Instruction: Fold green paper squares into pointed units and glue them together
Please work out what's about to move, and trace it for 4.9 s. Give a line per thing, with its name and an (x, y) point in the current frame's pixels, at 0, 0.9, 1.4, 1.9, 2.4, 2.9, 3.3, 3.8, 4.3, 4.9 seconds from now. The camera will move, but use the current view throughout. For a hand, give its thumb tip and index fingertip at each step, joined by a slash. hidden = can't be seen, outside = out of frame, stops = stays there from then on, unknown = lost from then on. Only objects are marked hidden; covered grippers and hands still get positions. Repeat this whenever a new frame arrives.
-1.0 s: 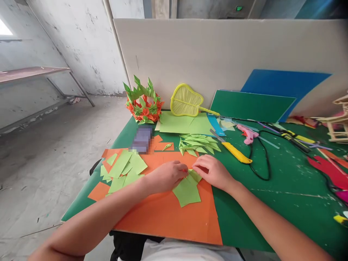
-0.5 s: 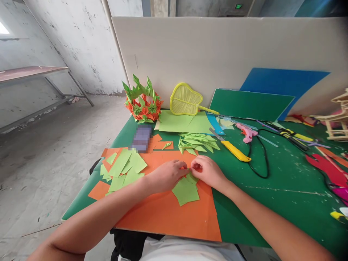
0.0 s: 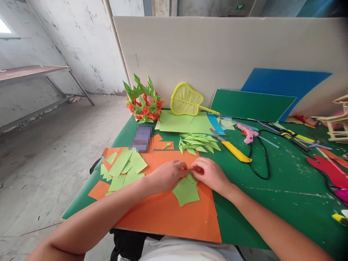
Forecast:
right hand: (193, 169)/(194, 172) (193, 171)/(190, 174) (192, 172)/(190, 176) (193, 171)/(193, 176) (194, 172)/(194, 177) (201, 175)/(204, 180) (201, 170)/(197, 173) (193, 175)/(190, 175) (195, 174)/(192, 176) (194, 172)/(196, 175)

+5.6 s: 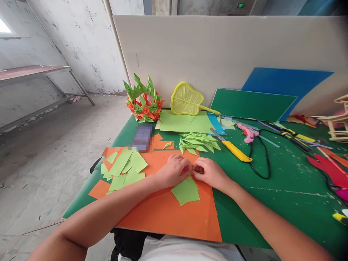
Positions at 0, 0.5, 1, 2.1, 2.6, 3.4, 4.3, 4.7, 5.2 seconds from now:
left hand: (187, 171)/(190, 171) (185, 172)/(188, 175) (185, 175)/(190, 178) (182, 175)/(189, 179) (178, 174)/(191, 179) (179, 183)/(196, 177) (178, 188)/(196, 178) (179, 187)/(196, 176) (178, 185)/(194, 177)
right hand: (194, 171)/(195, 173) (193, 171)/(196, 173) (194, 170)/(194, 172) (202, 171)/(196, 177) (202, 170)/(195, 176) (198, 164)/(191, 162) (194, 165)/(187, 163) (194, 164)/(190, 156) (194, 165)/(188, 161)

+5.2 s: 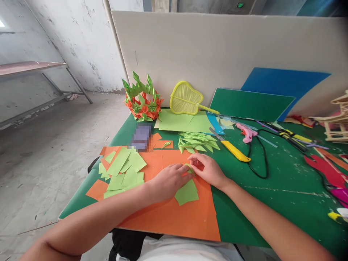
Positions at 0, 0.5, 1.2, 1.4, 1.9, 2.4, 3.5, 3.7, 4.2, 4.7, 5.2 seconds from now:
left hand: (177, 185)/(192, 176) (178, 181)/(191, 175) (179, 180)/(191, 173) (181, 180)/(191, 174) (182, 180)/(190, 175) (183, 180)/(192, 175) (182, 176)/(190, 170) (182, 176)/(190, 170) (181, 176)/(188, 169) stops
right hand: (193, 165)/(188, 161) (192, 164)/(189, 167) (192, 164)/(189, 168) (192, 165)/(189, 168) (193, 165)/(189, 169) (196, 164)/(192, 168) (194, 166)/(194, 168) (193, 166)/(194, 168) (194, 167)/(194, 171) stops

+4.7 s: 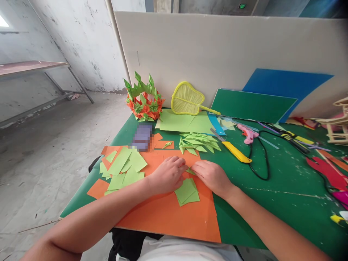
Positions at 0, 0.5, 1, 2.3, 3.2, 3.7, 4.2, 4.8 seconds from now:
left hand: (182, 177)/(189, 170) (183, 178)/(188, 169) (183, 177)/(186, 170) (181, 169)/(187, 173) (181, 170)/(188, 174) (183, 172)/(189, 174) (187, 176)/(189, 173) (188, 171)/(188, 172)
right hand: (195, 168)/(195, 174) (194, 168)/(195, 173) (194, 167)/(197, 175) (197, 164)/(188, 168) (192, 176)/(191, 176) (191, 172)/(192, 176) (191, 173)/(192, 176) (191, 170)/(194, 174)

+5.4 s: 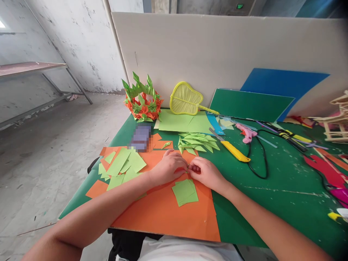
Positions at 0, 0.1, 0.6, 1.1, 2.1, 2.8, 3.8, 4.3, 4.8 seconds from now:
left hand: (185, 170)/(185, 173) (185, 171)/(185, 173) (184, 173)/(186, 177) (182, 172)/(187, 176) (183, 174)/(187, 175) (184, 174)/(186, 175) (192, 165)/(188, 166) (191, 165)/(188, 168) (190, 169)/(186, 172)
right hand: (190, 170)/(192, 172) (190, 170)/(192, 172) (189, 169)/(191, 170) (192, 171)/(190, 174) (192, 169)/(193, 171) (191, 167)/(186, 164) (191, 163)/(194, 166) (191, 163)/(192, 167) (190, 166)/(192, 171)

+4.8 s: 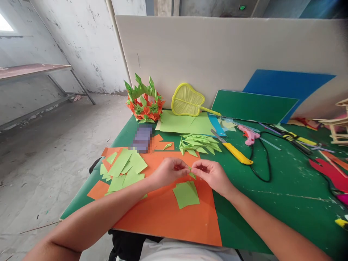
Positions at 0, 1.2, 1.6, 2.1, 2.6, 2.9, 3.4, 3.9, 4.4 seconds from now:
small folded green paper piece: (191, 173) (191, 178) (191, 181) (189, 169) (190, 170) stops
left hand: (191, 170)/(187, 174) (187, 178)/(185, 177) (188, 180)/(186, 178) (189, 167)/(184, 169) (190, 170)/(186, 171) (191, 172)/(186, 174) (192, 170)/(189, 173) (191, 169)/(190, 174) (194, 170)/(190, 173)
right hand: (191, 168)/(193, 173) (190, 171)/(193, 176) (189, 172)/(192, 176) (192, 167)/(192, 170) (191, 169)/(192, 170) (193, 170)/(193, 172) (197, 173)/(190, 173) (197, 176)/(189, 174) (195, 168)/(196, 173)

